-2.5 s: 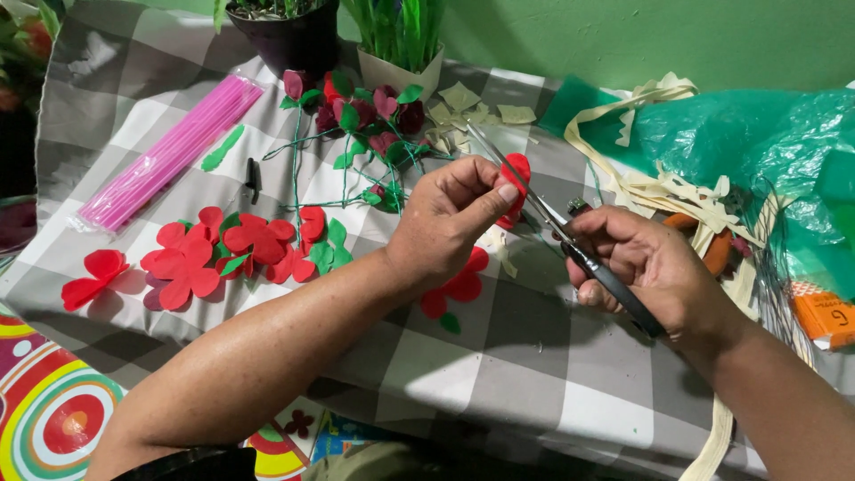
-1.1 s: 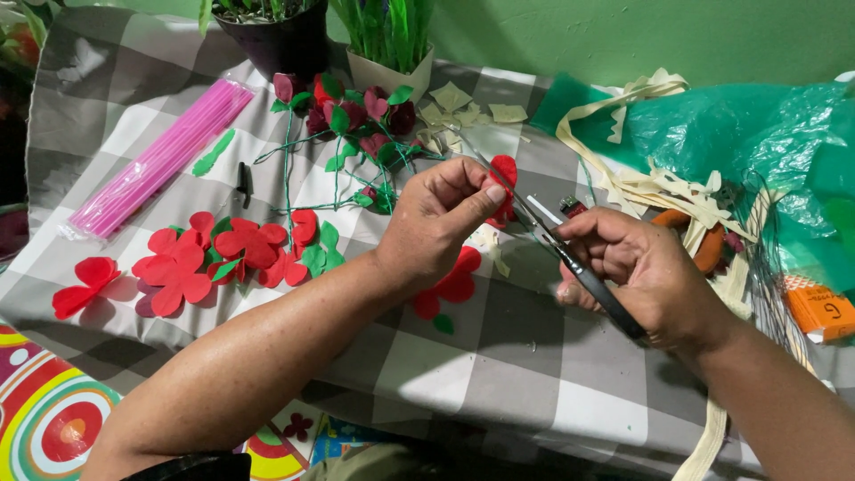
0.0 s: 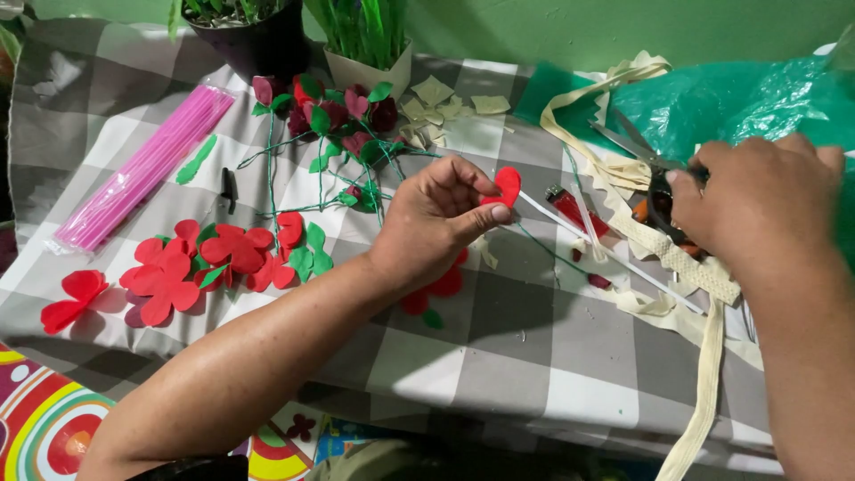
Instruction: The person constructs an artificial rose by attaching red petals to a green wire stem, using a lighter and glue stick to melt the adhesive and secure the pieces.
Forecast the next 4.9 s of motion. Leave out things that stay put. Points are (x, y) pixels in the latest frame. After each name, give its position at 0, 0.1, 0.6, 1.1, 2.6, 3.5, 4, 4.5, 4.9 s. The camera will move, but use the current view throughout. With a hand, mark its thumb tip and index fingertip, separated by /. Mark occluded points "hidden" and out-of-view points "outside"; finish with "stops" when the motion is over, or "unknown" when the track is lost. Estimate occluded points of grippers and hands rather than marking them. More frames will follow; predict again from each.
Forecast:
black-handled scissors: (660, 166) (656, 157) (751, 188) stops
small red petal cutout: (504, 188) (505, 194) (514, 226) (513, 233) (459, 154) (406, 123) (496, 196) (509, 194) (520, 205)
red rose on green wire stem: hidden hidden hidden (474, 195) (474, 195) (522, 160) (557, 135) (566, 142) (576, 157)
left hand: (506, 214)/(487, 198) (510, 221)/(487, 201) (529, 252)/(504, 230) (520, 256)/(506, 234) (458, 157)/(443, 177) (407, 127)/(404, 140) (474, 191)/(474, 194) (514, 185)/(505, 186) (518, 194)/(512, 199)
right hand: (668, 172)/(700, 161) (635, 172)/(649, 152) (528, 235)/(533, 214) (529, 237)/(523, 233) (534, 237)/(546, 235) (475, 221)/(479, 220) (564, 140)/(554, 147) (544, 174)/(557, 160) (540, 178)/(558, 167)

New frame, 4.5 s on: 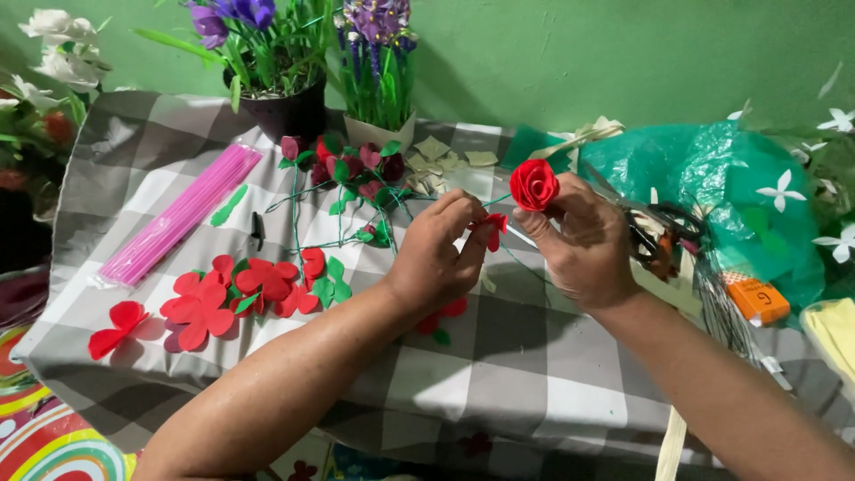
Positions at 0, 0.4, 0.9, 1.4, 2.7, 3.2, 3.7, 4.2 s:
small red petal cutout: (492, 228) (502, 238) (505, 238) (501, 262) (500, 256) (488, 228) stops
red rose on green wire stem: (533, 186) (542, 197) (568, 194) (537, 242) (556, 236) (680, 163) (698, 200) (714, 189)
left hand: (496, 221)/(488, 222) (499, 229)/(494, 233) (510, 232)/(499, 238) (510, 264)/(496, 268) (510, 256)/(487, 262) (490, 231)/(477, 240) (488, 232)/(476, 242) (487, 229)/(486, 232)
right hand: (518, 211)/(528, 200) (516, 215)/(529, 206) (541, 202)/(535, 204) (528, 251)/(525, 249) (508, 240)/(508, 230) (596, 202)/(594, 205) (651, 204)/(654, 214) (631, 194)/(634, 209)

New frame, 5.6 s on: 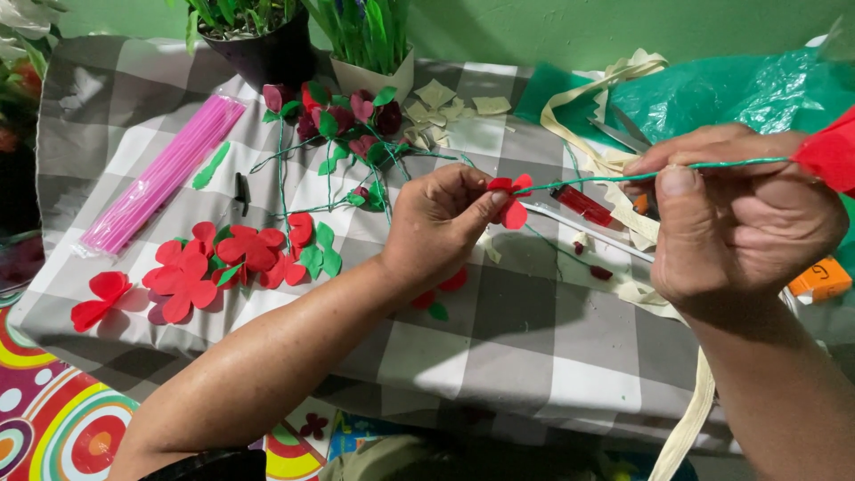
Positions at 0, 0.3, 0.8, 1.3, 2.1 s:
red rose on green wire stem: (808, 159) (808, 166) (798, 197) (818, 193) (777, 197)
right hand: (674, 160)/(677, 178) (670, 160)/(670, 183) (653, 179)/(666, 215) (704, 186)/(709, 193) (583, 202)/(592, 196)

